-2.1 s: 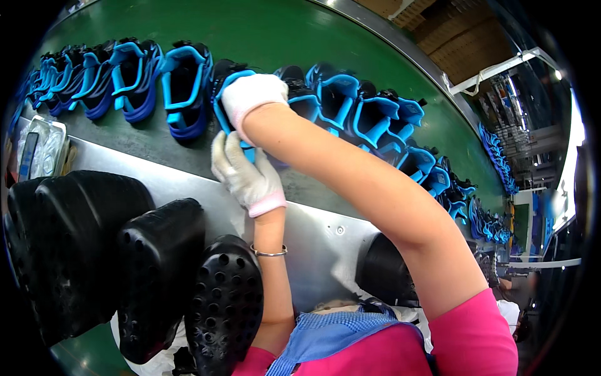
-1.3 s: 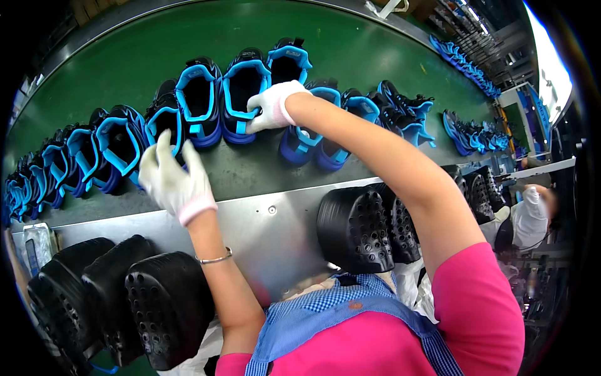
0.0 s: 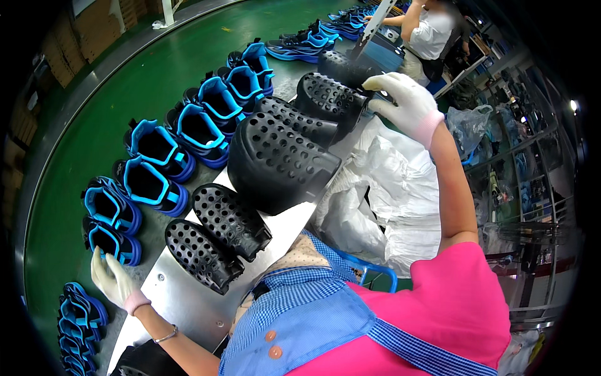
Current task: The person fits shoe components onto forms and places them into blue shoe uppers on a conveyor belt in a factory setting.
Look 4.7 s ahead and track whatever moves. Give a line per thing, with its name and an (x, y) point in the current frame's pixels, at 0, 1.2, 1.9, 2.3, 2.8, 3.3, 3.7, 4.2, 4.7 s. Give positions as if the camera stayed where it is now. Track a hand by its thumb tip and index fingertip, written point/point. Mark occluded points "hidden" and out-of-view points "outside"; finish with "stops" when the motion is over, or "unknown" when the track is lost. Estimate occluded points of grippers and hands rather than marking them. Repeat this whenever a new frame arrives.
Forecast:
black and blue sneaker: (111, 243) (111, 243) (111, 243) (111, 243) (111, 243) (111, 243) (101, 245) (100, 248) (101, 252)
black perforated shoe form: (329, 96) (316, 96) (151, 249) (132, 287) (121, 278) (111, 271) (101, 254) hidden hidden
left hand: (108, 255)/(97, 248) (110, 266)/(103, 258) (85, 258)/(105, 206) (94, 294)/(101, 280) (90, 288)/(96, 277) (106, 287)/(102, 277) (113, 267)/(99, 272) (114, 263)/(106, 267) (122, 259)/(113, 263)
right hand: (374, 105)/(369, 88) (362, 117)/(352, 94) (195, 243)/(161, 217) (142, 299)/(131, 264) (124, 295)/(123, 266) (105, 276)/(108, 254) (97, 260)/(102, 245) (104, 256)/(108, 251) (110, 257)/(106, 253)

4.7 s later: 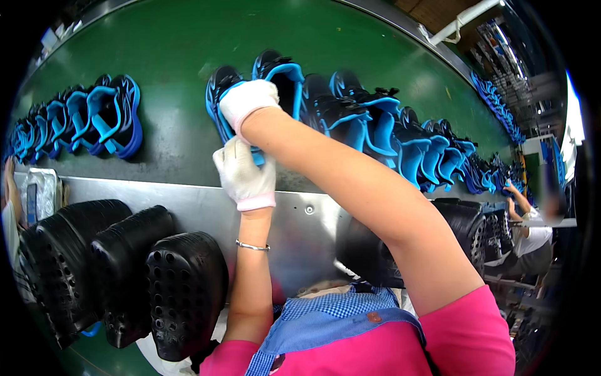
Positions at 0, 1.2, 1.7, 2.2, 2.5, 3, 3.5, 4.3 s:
black and blue sneaker: (230, 105) (190, 102) (223, 102) (200, 110) stops
black and blue sneaker: (280, 83) (280, 83) (280, 83) (280, 83) (280, 83) (280, 83) (280, 83) (245, 87)
black perforated shoe form: hidden (504, 227) (503, 226) (500, 225) (505, 228) (438, 195) (294, 151) (257, 90)
left hand: (265, 147)/(251, 138) (207, 120)/(191, 126) (268, 127)/(254, 113) (261, 141)/(250, 129) (263, 144)/(253, 132) (407, 209)/(393, 149) (283, 144)/(297, 137) (260, 129)/(249, 115)
right hand: (246, 126)/(243, 117) (503, 245)/(511, 237) (501, 241)/(509, 236) (495, 240)/(505, 234) (500, 245)/(512, 240) (452, 239)/(472, 211) (328, 179)/(351, 157) (262, 92)/(287, 91)

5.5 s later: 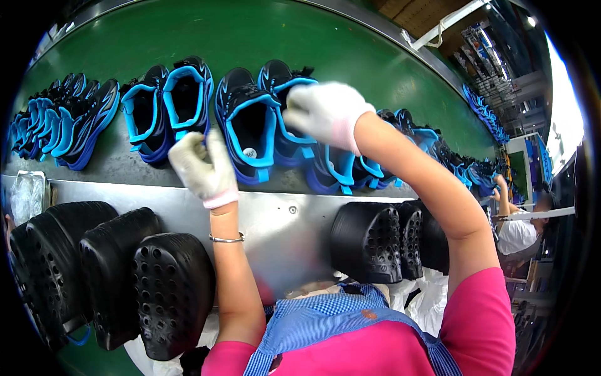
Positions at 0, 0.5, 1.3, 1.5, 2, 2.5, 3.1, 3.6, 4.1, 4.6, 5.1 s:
black and blue sneaker: (246, 122) (285, 115) (302, 123) (302, 120) (280, 118) stops
black and blue sneaker: (287, 108) (321, 117) stops
black perforated shoe form: (383, 243) (383, 243) (383, 243) (383, 243) (383, 243) (403, 248) (409, 238) (446, 240) (398, 232) (310, 181) (297, 124)
left hand: (216, 136)/(200, 140) (302, 137)/(277, 137) (335, 165)/(316, 156) (337, 168)/(320, 143) (337, 182)/(324, 157) (340, 182)/(330, 160) (395, 233)/(399, 245) (390, 236)/(393, 241) (389, 216)/(387, 199) (304, 152)/(312, 151) (317, 170)/(304, 153)
right hand: (286, 118)/(298, 114) (343, 152)/(350, 141) (442, 228)/(441, 219) (417, 282)/(426, 254) (402, 279)/(415, 253) (420, 287)/(431, 261) (429, 281)/(440, 250) (450, 278)/(464, 246) (432, 276)/(446, 244) (341, 222)/(351, 196) (326, 144)/(335, 142)

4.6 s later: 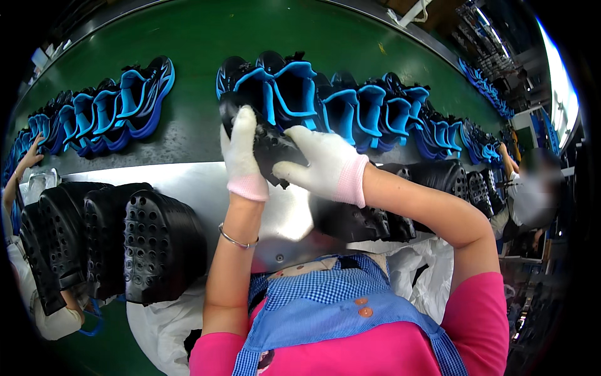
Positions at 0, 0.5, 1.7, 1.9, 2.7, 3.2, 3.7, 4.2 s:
black and blue sneaker: (244, 86) (246, 95) (237, 92) (234, 95) (215, 93) stops
black and blue sneaker: (291, 86) (291, 86) (291, 86) (291, 86) (291, 86) (291, 86) (291, 86) (266, 84)
black perforated shoe form: (263, 143) (251, 96) hidden hidden hidden hidden hidden hidden
black perforated shoe form: (411, 189) (411, 189) (411, 189) (411, 189) (418, 203) (387, 177) (292, 115) (287, 78)
left hand: (239, 112)/(254, 113) (273, 133)/(260, 120) (267, 123)/(256, 133) (254, 117)/(240, 130) (334, 146)/(330, 134) (397, 167)/(396, 152) (293, 107)/(304, 105) (293, 116)/(284, 108)
right hand: (281, 171)/(297, 148) (271, 107)/(285, 105) (272, 107)/(282, 101) (404, 141)/(406, 135) (423, 242)/(436, 210) (418, 225)/(422, 176) (329, 144)/(348, 129) (299, 85)/(323, 86)

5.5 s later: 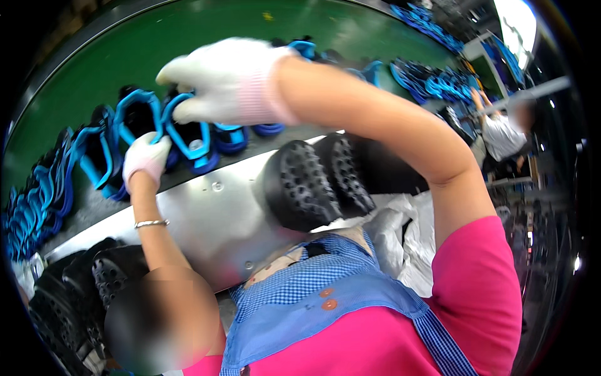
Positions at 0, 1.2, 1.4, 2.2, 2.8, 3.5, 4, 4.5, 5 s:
black and blue sneaker: (141, 118) (114, 135) stops
black and blue sneaker: (191, 133) (186, 108) (192, 101) (228, 104) (226, 95) stops
black perforated shoe form: hidden hidden hidden (440, 137) (460, 134) (324, 139) (379, 138) (328, 110) (307, 106)
stack of black perforated shoe forms: (437, 141) (437, 141) (437, 141) (434, 140) (455, 133) (322, 134) (384, 134) (413, 106) (444, 136)
left hand: (165, 138)/(160, 142) (194, 110)/(175, 122) (199, 115)/(175, 120) (221, 124)/(203, 116) (212, 127)/(190, 110) (269, 123)/(283, 111) (339, 117)/(347, 106) (310, 94)/(314, 80) (280, 94)/(286, 77)
right hand: (184, 113)/(177, 80) (340, 226)/(341, 196) (347, 222)/(347, 191) (449, 164)/(454, 143) (465, 167)/(476, 145) (369, 168)/(358, 121) (406, 180)/(408, 136) (428, 162)/(441, 122) (452, 162)/(459, 151)

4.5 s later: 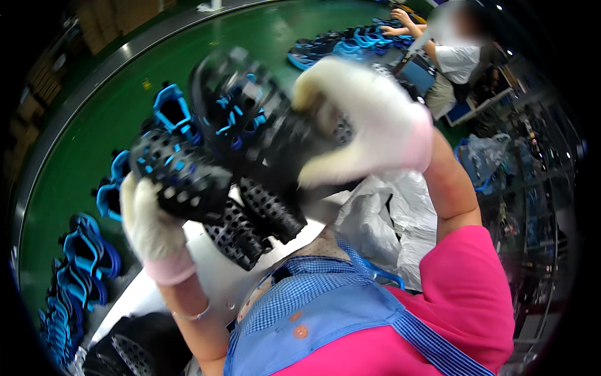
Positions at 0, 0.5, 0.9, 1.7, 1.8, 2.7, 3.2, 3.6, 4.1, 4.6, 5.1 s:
black and blue sneaker: (111, 202) (111, 202) (111, 202) (111, 202) (111, 202) (107, 214) (111, 210) stops
black perforated shoe form: (180, 175) (172, 176) (181, 180) (164, 189) (148, 198) (118, 210) hidden hidden hidden hidden hidden
stack of black perforated shoe forms: (252, 113) (378, 95) (370, 105) (383, 102) stops
left hand: (148, 180)/(153, 157) (136, 189)/(138, 166) (146, 186)/(149, 167) (139, 210)/(138, 190) (130, 220)/(128, 203) (143, 224)/(128, 221) (140, 217)/(132, 213) (145, 212)/(148, 217) (143, 210)/(142, 217) (127, 210)/(116, 214) (141, 202)/(131, 199)
right hand: (319, 167)/(315, 101) (402, 120)/(406, 102) (390, 125)/(388, 98) (207, 192)/(204, 153) (178, 210)/(186, 175) (119, 206)/(132, 186) (128, 205)/(128, 200) (129, 210)/(127, 205) (117, 211)/(126, 198) (424, 75)/(422, 67) (412, 97)/(416, 81)

